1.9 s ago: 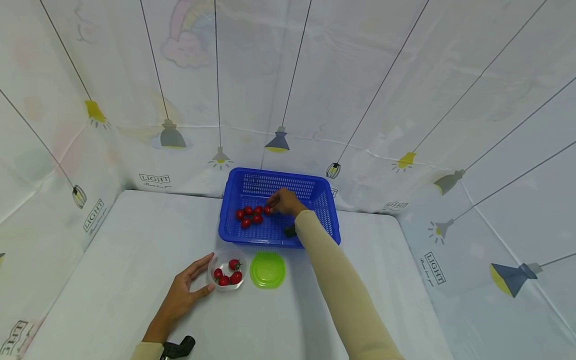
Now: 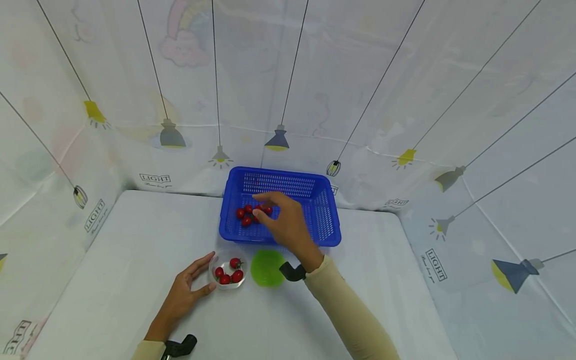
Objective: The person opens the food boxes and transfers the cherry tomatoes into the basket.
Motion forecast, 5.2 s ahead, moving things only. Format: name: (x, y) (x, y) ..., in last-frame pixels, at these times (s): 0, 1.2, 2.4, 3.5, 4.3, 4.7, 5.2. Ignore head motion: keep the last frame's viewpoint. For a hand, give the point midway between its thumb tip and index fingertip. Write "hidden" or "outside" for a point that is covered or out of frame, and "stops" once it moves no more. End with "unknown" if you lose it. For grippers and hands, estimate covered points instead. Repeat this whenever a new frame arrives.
small red cherry tomato: (220, 272) (220, 272) (219, 272) (217, 271) (224, 264) (228, 263) (229, 264)
right hand: (262, 204) (240, 256) (225, 268) (223, 271) (231, 262) stops

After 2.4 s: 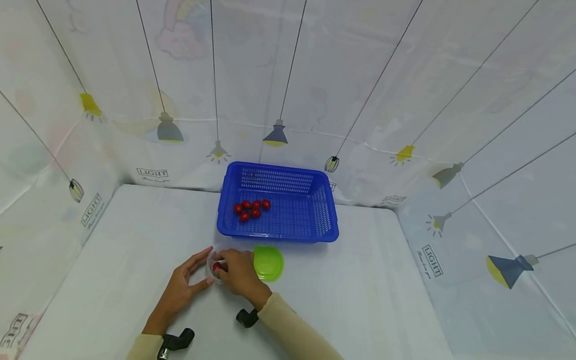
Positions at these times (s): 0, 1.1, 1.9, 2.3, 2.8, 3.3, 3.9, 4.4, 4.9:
small red cherry tomato: (217, 267) (215, 267) (221, 259) (226, 258) (226, 259) (230, 257) (246, 229) (259, 206) (266, 199)
right hand: (223, 263) (221, 266) (228, 258) (233, 255) (232, 257) (237, 254) (253, 227) (267, 205) (273, 199)

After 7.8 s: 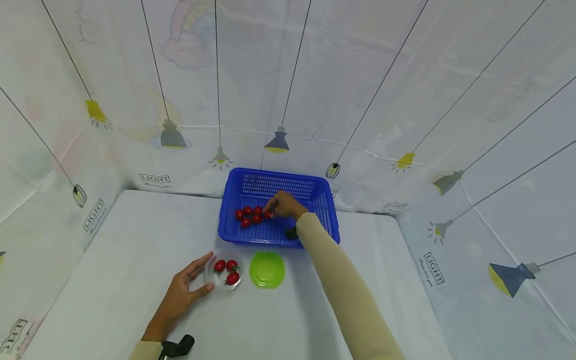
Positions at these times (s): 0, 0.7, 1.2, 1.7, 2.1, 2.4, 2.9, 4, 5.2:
right hand: (277, 214) (275, 217) (270, 207) (255, 203) (250, 216) (245, 232) (231, 255) (227, 263) (225, 264)

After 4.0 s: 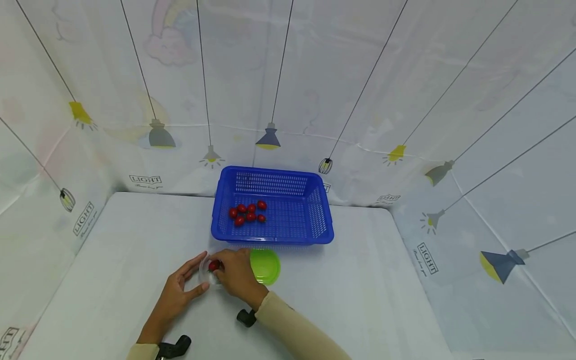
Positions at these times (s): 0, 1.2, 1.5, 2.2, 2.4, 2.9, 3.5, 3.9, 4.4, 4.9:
red cherry tomato with stem: (214, 265) (211, 264) (214, 258) (231, 227) (241, 216) (256, 202) (265, 192) (264, 196) (265, 203) (267, 210)
right hand: (221, 262) (219, 263) (222, 257) (239, 225) (249, 215) (264, 202) (273, 195) (272, 198) (274, 202) (275, 209)

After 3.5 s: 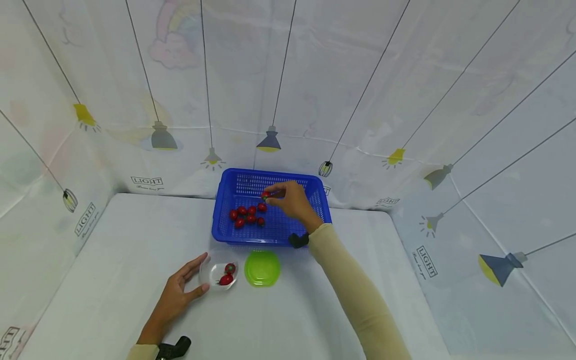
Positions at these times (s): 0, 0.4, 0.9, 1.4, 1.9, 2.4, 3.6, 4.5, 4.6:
red cherry tomato with stem: (265, 194) (264, 197) (266, 205) (267, 212) stops
right hand: (273, 197) (273, 200) (274, 204) (276, 211) (274, 214) (274, 207) (234, 241) (222, 265) (223, 261)

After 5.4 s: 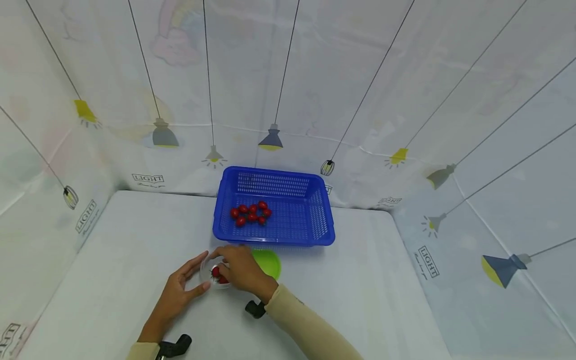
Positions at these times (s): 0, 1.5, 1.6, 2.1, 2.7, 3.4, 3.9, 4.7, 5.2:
red cherry tomato with stem: (217, 272) (212, 270) (212, 268) (217, 259) (221, 249) (237, 223) (251, 208) (266, 197) (269, 192)
right hand: (224, 260) (218, 270) (218, 268) (223, 258) (227, 248) (243, 221) (258, 207) (272, 196) (275, 194)

